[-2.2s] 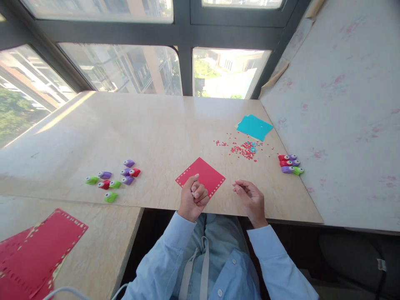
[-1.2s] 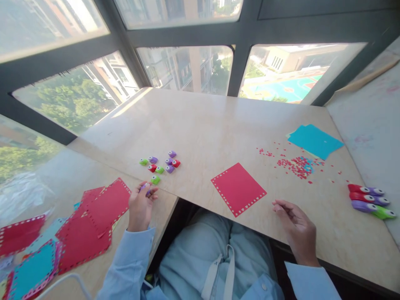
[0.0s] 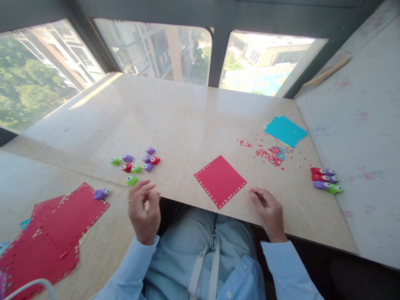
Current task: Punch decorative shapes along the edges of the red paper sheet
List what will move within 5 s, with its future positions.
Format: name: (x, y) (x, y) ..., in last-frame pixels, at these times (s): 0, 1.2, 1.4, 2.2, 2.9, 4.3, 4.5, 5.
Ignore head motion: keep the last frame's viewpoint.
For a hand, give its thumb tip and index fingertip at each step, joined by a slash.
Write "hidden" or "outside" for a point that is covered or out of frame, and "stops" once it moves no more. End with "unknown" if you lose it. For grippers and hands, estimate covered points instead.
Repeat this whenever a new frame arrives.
purple craft punch: (321, 185) (321, 185) (321, 185) (321, 185) (315, 182) (251, 182) stops
left hand: (155, 191)/(156, 187) (220, 188)/(215, 171) (210, 181)/(220, 174) (236, 190)/(233, 174) (230, 188)/(233, 184) (232, 198)/(236, 181) stops
right hand: (252, 194)/(250, 191) (256, 193)/(250, 190) (256, 193)/(250, 190) (279, 190)/(274, 188) (316, 187)/(318, 180) (254, 184)/(248, 177) stops

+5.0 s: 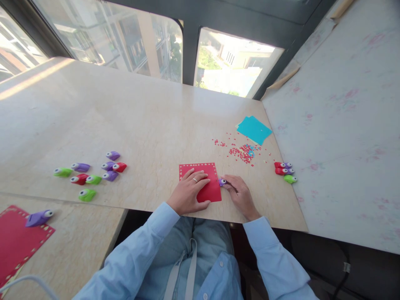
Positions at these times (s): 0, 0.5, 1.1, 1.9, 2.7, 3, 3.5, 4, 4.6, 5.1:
right hand: (225, 184)/(220, 178) (226, 184)/(221, 178) (223, 187)/(219, 179) (222, 190)/(218, 182) (227, 182)/(228, 179) (220, 181)/(227, 187) (218, 183)/(229, 187) (214, 184)/(230, 187) (218, 184)/(227, 187) (218, 184)/(225, 183)

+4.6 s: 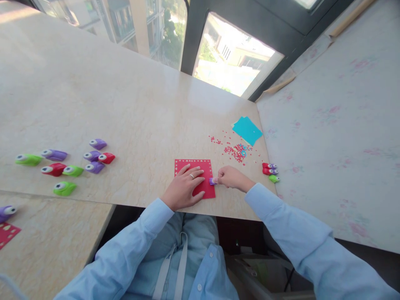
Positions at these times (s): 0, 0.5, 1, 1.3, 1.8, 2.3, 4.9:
purple craft punch: (213, 181) (212, 181) (213, 181) (214, 180) (245, 175) (234, 180) (240, 167)
left hand: (203, 192)/(206, 181) (203, 192)/(206, 181) (203, 192)/(205, 181) (202, 192)/(204, 182) (202, 190)/(204, 181) (202, 190)/(203, 181) (169, 294)/(181, 262)
right hand: (212, 181)/(221, 185) (211, 181)/(218, 180) (212, 180)/(220, 185) (215, 178)/(218, 178) (245, 175)/(243, 175) (244, 176)/(235, 177) (235, 165)/(237, 166)

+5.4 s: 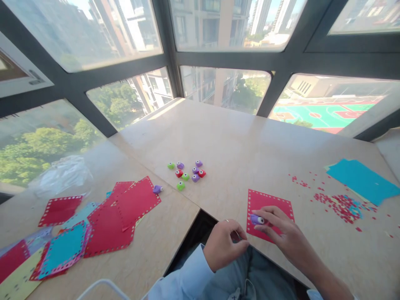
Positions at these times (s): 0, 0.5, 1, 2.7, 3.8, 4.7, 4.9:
purple craft punch: (257, 220) (207, 191) (203, 178) stops
left hand: (247, 246)/(246, 244) (234, 293)/(233, 271) (242, 291)/(242, 281) outside unknown
right hand: (260, 224)/(254, 215) (210, 196)/(201, 189) (254, 203)/(252, 196) outside outside outside outside

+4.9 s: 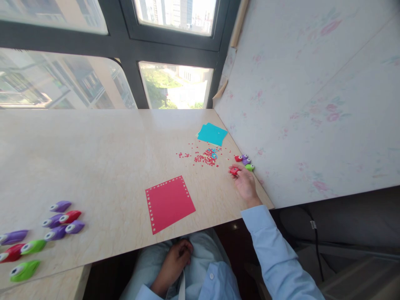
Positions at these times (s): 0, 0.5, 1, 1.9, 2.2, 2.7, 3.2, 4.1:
red craft punch: (234, 172) (233, 170) (229, 174) (229, 173) (228, 174) (204, 190) (191, 195) (187, 198)
left hand: (192, 249)/(192, 253) (193, 246)/(193, 251) (193, 245)/(192, 250) (193, 244)/(191, 249) (192, 243)/(190, 248) (195, 250)/(197, 255) (188, 218)/(185, 198) (189, 212)/(183, 198)
right hand: (237, 171)/(234, 166) (235, 171)/(234, 166) (229, 172)/(229, 168) (227, 174)/(229, 166) (224, 175)/(229, 170) (206, 192)/(205, 185) (196, 196)/(193, 186) (196, 198)/(191, 193)

